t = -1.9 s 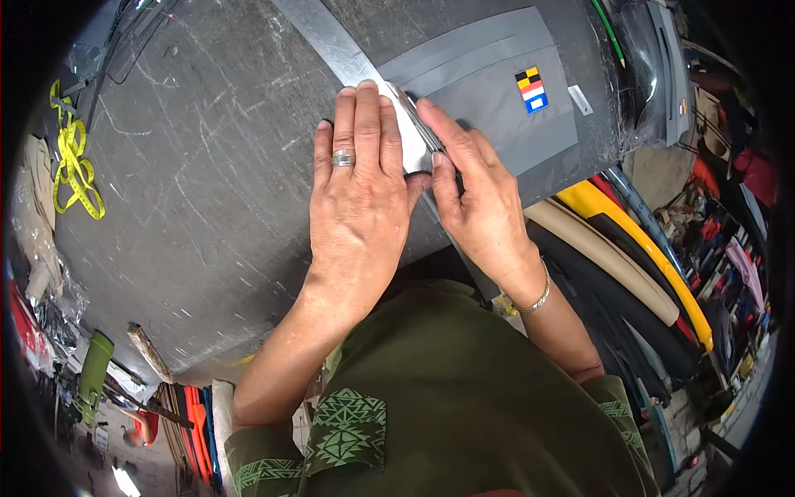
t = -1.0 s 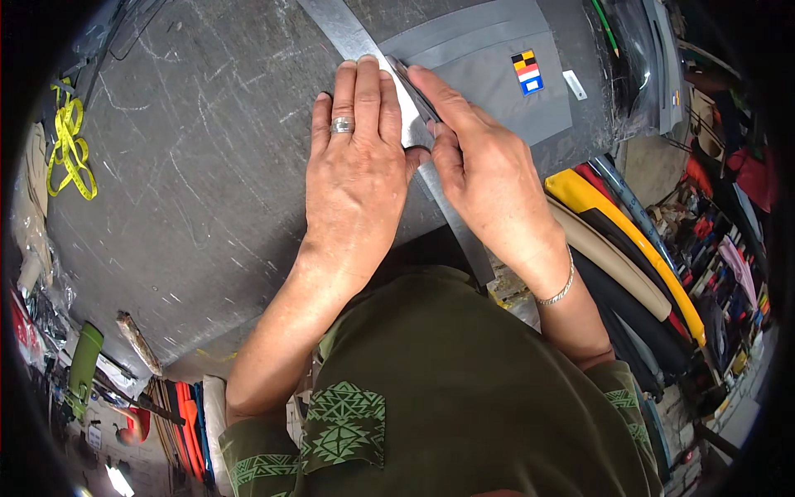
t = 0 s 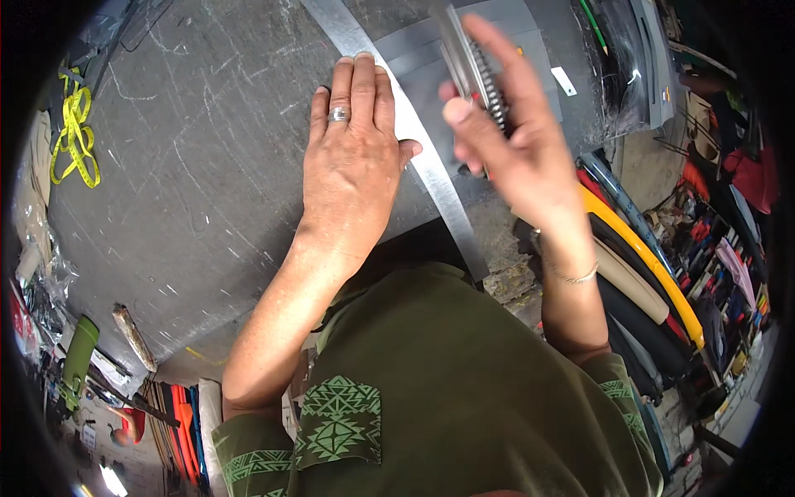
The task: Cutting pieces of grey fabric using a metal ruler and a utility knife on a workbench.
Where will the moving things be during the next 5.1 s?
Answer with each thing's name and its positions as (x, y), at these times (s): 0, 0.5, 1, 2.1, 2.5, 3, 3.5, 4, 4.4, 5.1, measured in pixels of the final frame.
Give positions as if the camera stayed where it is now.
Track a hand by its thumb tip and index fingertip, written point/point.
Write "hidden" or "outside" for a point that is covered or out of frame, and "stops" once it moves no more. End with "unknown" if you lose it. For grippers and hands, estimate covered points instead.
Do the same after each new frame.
long metal ruler: (397, 104) (397, 104) (397, 104) (397, 104) (397, 104) (397, 104) (397, 104) (397, 104) (272, 111) (277, 140)
utility knife: (472, 72) outside outside (364, 12) (361, 20) (350, 14) (371, 36) (396, 22) (525, 172) (577, 74)
right hand: (461, 97)/(465, 34) outside outside outside outside outside outside outside (508, 184)/(518, 156) (549, 66)/(572, 34)

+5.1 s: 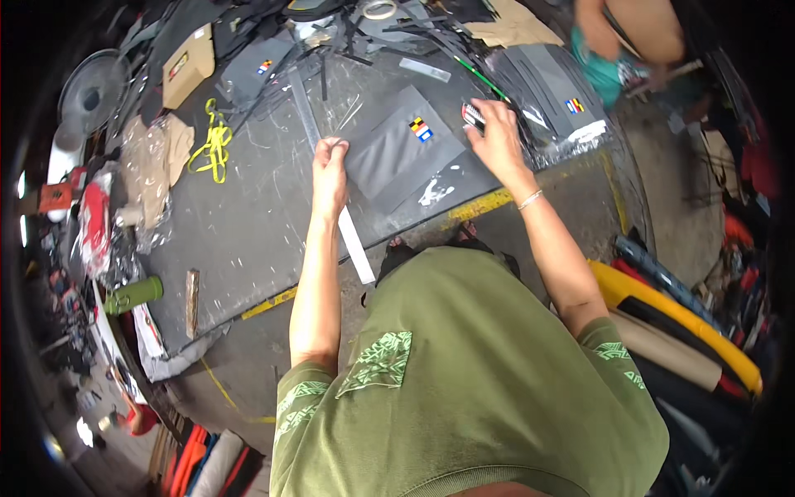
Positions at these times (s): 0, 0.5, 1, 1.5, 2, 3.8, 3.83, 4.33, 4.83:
utility knife: (482, 122) (484, 129) (484, 129) (484, 129) (484, 129) (474, 149) (473, 153) (441, 151) (437, 161)
grey fabric piece with flag patch: (404, 149) (407, 182) (402, 182) (393, 175) (388, 185) stops
left hand: (346, 143)/(346, 141) (342, 147)/(342, 138) (350, 149)/(344, 143) (342, 153)/(339, 153) (423, 215)/(423, 203) (409, 146)/(405, 141) (409, 145)/(404, 141) (408, 142)/(405, 132) (410, 147)/(406, 142)
right hand: (474, 127)/(478, 100) (392, 148)/(378, 129) (396, 154)/(381, 146) (539, 87)/(533, 89) (456, 209)/(452, 179) (484, 148)/(471, 133) (480, 151)/(468, 138) (445, 166)/(448, 144) (441, 169)/(442, 146)

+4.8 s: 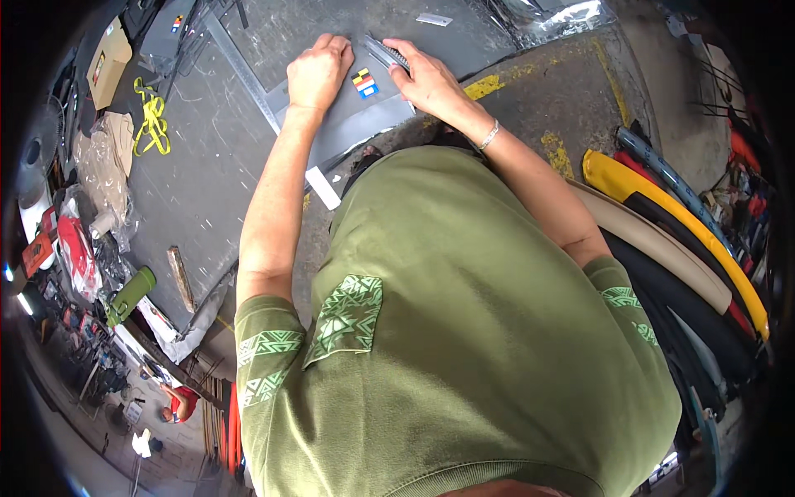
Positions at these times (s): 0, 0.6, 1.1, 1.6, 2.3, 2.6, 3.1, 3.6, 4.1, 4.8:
long metal ruler: (267, 109) (267, 109) (267, 109) (267, 109) (267, 109) (267, 109) (267, 109) (277, 112) (277, 126) (365, 69)
utility knife: (390, 57) (385, 57) (381, 58) (383, 57) (394, 49) (444, 57) (460, 73) (464, 96) (375, 110) (463, 138)
grey fabric piece with flag patch: (344, 98) (343, 99) (343, 99) (343, 99) (344, 99) (338, 101) (346, 71) (345, 53) stops
left hand: (354, 49)/(349, 46) (352, 46)/(345, 44) (350, 47)/(344, 45) (350, 48)/(345, 46) (346, 42)/(339, 40) (249, 54)/(250, 52) (360, 73)/(327, 58) (315, 168)/(314, 191) (318, 186)/(331, 184) (362, 108)/(359, 94)
right hand: (396, 66)/(392, 40) (397, 68)/(390, 44) (396, 69)/(387, 42) (397, 71)/(390, 49) (398, 63)/(399, 37) (433, 79)/(447, 68) (454, 88)/(458, 78) (452, 103)/(453, 109) (367, 124)/(374, 127) (447, 140)/(457, 147)

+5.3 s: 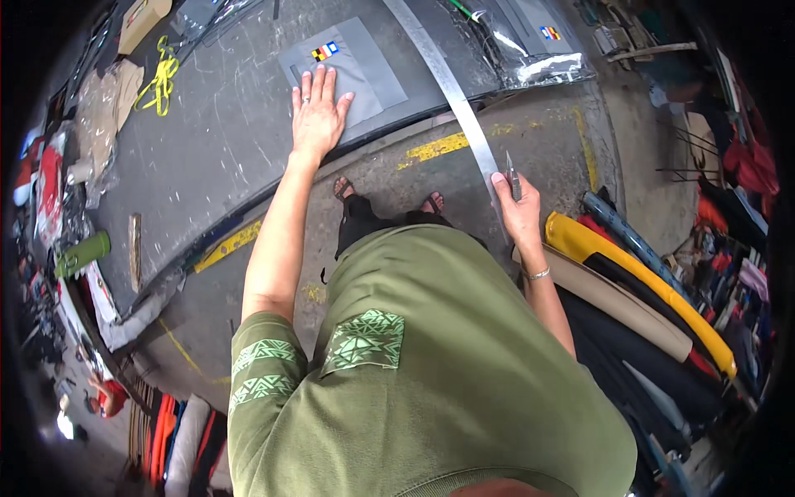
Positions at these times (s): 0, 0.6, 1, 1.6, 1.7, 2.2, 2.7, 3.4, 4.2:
long metal ruler: (450, 87) (363, 84) (366, 96) (365, 106) (363, 103) (357, 87) (355, 86) (359, 87) (360, 90)
utility knife: (513, 180) (436, 154) (434, 175) (414, 156) (404, 151) (407, 144) (409, 143) (409, 136) (410, 134)
grey fabric piece with flag patch: (343, 80) (329, 89) (335, 95) (330, 110) (327, 111) (327, 118) stops
left hand: (356, 96)/(334, 70) (343, 104)/(318, 79) (347, 112)/(322, 84) (333, 91)/(315, 62) (333, 77)/(317, 49) (348, 83)/(329, 49) (351, 88)/(326, 50) (353, 90)/(327, 48) unknown
right hand: (499, 176)/(499, 187) (428, 163)/(430, 161) (422, 177)/(432, 182) (401, 154)/(413, 157) (392, 151)/(401, 156) (393, 152)/(392, 154) (392, 145)/(396, 155) (391, 138)/(397, 149) (392, 137)/(397, 150)

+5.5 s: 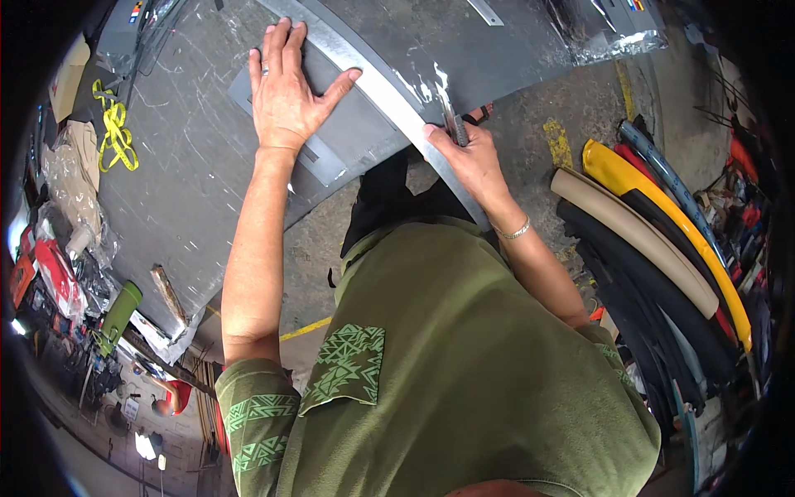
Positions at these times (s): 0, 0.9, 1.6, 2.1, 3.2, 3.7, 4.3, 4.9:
long metal ruler: (380, 89) (367, 78) (370, 78) (369, 77) (377, 80) (384, 87) (382, 88) (385, 93)
utility knife: (452, 119) (459, 125) (459, 126) (460, 125) (451, 110) (438, 94) (438, 99) (442, 104)
right hand: (433, 129)/(436, 136) (436, 134)/(446, 148) (436, 135)/(445, 148) (436, 134)/(444, 148) (433, 123)/(440, 131) (422, 112)/(428, 120) (421, 114)/(427, 121) (423, 119)/(430, 131)

